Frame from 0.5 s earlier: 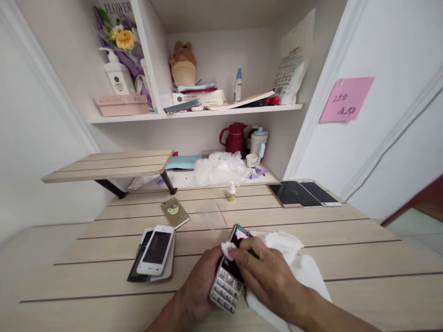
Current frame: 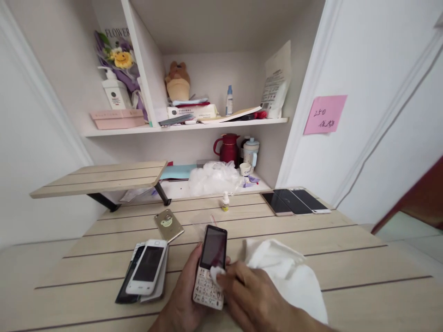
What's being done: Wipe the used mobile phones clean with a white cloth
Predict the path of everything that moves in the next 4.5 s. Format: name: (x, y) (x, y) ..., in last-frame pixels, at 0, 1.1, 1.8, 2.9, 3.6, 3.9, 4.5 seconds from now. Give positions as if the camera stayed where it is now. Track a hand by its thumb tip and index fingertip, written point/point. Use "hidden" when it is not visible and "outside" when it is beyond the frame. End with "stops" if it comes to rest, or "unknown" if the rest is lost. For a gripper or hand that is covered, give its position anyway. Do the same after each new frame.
gold keypad phone: (211, 267) (212, 267) hidden (218, 273) (225, 286) stops
white cloth: (287, 275) (280, 275) (268, 283) hidden (255, 307) (263, 279) (266, 278)
right hand: (232, 290)/(218, 279) (235, 294)/(218, 278) (232, 319)/(213, 304) unknown

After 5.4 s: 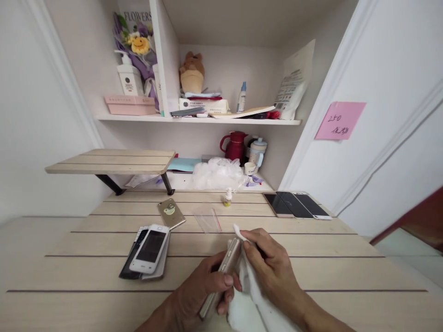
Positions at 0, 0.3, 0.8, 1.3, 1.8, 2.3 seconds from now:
gold keypad phone: (221, 275) (220, 272) (217, 273) (215, 283) (215, 273) (210, 259)
white cloth: (253, 297) (253, 297) (255, 301) (256, 289) (265, 271) (253, 278)
left hand: (232, 279)/(243, 276) (232, 276)/(243, 270) (215, 249)/(243, 288) (213, 242)/(237, 269) (208, 239)/(232, 259) (204, 237)/(220, 254)
right hand: (247, 243)/(238, 237) (247, 243)/(237, 238) (242, 243)/(234, 238) (239, 265)/(224, 250) (230, 294)/(211, 275) (236, 303)/(214, 287)

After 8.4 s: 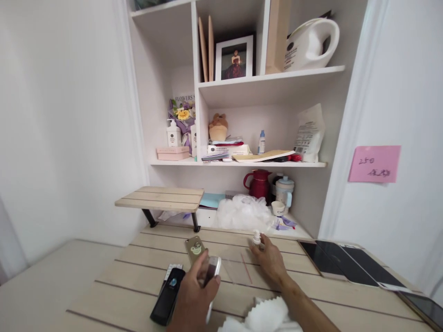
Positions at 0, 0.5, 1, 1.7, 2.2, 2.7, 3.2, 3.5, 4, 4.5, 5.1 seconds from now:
small white smartphone: (211, 273) (218, 259) (227, 268) (234, 269) (239, 274) (231, 268) (225, 263) (227, 267) (233, 270) (233, 273) (237, 278)
small spray bottle: (256, 241) (250, 244) (249, 275) (252, 276) (254, 270) (247, 280) (247, 291) (258, 272) (253, 275) (257, 273) (255, 271)
left hand: (214, 276)/(207, 254) (214, 245)/(225, 245) (222, 252)/(231, 252) (231, 257)/(238, 259) (234, 255)/(244, 263) unknown
right hand: (254, 245)/(256, 239) (249, 249)/(250, 234) (252, 281)/(246, 250) (253, 279)/(248, 250) (253, 273)/(250, 252) (246, 289)/(238, 266) (245, 294)/(236, 271) (254, 271)/(255, 251) (248, 278)/(247, 258) (254, 268)/(254, 249) (253, 278)/(250, 255)

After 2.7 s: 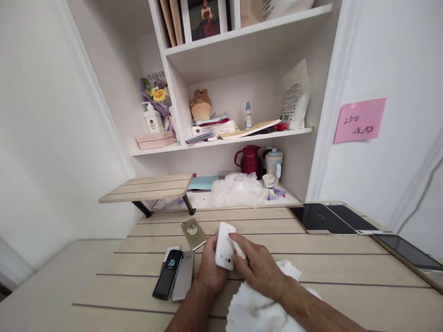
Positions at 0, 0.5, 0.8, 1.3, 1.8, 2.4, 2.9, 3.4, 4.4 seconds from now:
small white smartphone: (222, 243) (217, 239) (219, 242) (225, 244) (225, 246) (228, 250) (230, 252) (221, 245) (225, 249)
small spray bottle: (238, 250) (238, 260) (248, 241) (244, 245) (248, 242) (245, 242) (245, 245) (234, 269) (241, 238)
right hand: (238, 258)/(229, 239) (237, 263)/(227, 245) (244, 242)/(244, 223) (239, 249)/(237, 231) (244, 239)/(244, 222) (243, 248)/(240, 228) (244, 251)/(238, 232) (236, 278)/(221, 260) (242, 246)/(239, 224)

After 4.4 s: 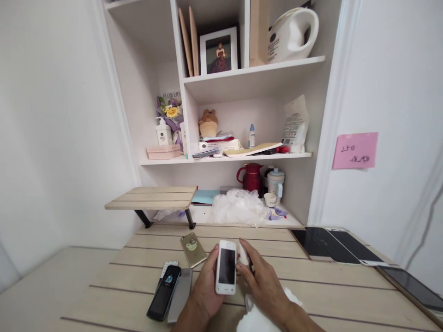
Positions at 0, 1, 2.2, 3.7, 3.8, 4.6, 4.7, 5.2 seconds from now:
small white smartphone: (226, 267) (230, 272) (217, 261) (219, 262) (218, 261) (222, 262) (222, 262) (228, 273)
small spray bottle: (243, 257) (243, 269) (237, 285) (241, 289) (241, 283) (236, 288) (237, 289) (241, 280)
left hand: (222, 247)/(231, 252) (226, 251)/(236, 253) (212, 245)/(220, 246) (218, 250)/(221, 254) (214, 248)/(218, 251) (217, 248)/(221, 251) (218, 248)/(220, 252) (225, 251)/(230, 256)
right hand: (243, 266)/(241, 242) (243, 278)/(234, 251) (238, 296)/(225, 271) (241, 296)/(229, 274) (241, 292)/(231, 269) (237, 299)/(224, 277) (238, 298)/(224, 276) (240, 286)/(228, 268)

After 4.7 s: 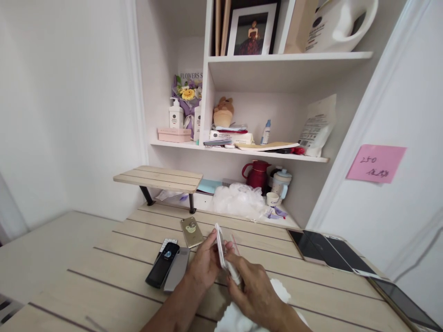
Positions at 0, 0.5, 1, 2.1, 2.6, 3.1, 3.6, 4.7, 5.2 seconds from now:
white cloth: (244, 315) (244, 315) (244, 315) (244, 315) (244, 315) (244, 315) (244, 315) (251, 328) (255, 284)
small white smartphone: (221, 246) (226, 256) (231, 262) (232, 263) (223, 258) (220, 260) (220, 255) (217, 250) (219, 251)
small spray bottle: (234, 272) (240, 265) (245, 254) (246, 251) (228, 285) (268, 236) (272, 239) stops
left hand: (218, 233)/(220, 237) (226, 237)/(230, 242) (235, 245)/(236, 248) (226, 236)/(233, 236) (220, 234)/(225, 241) (214, 237)/(222, 240) (212, 233)/(223, 238) (215, 233)/(224, 237) (219, 232)/(227, 237)
right hand: (233, 280)/(223, 258) (238, 270)/(228, 252) (244, 261)/(237, 243) (245, 258)/(239, 237) (229, 293)/(217, 275) (263, 238)/(265, 233) (269, 238)/(274, 232) (232, 316)/(228, 307) (251, 246)/(249, 257)

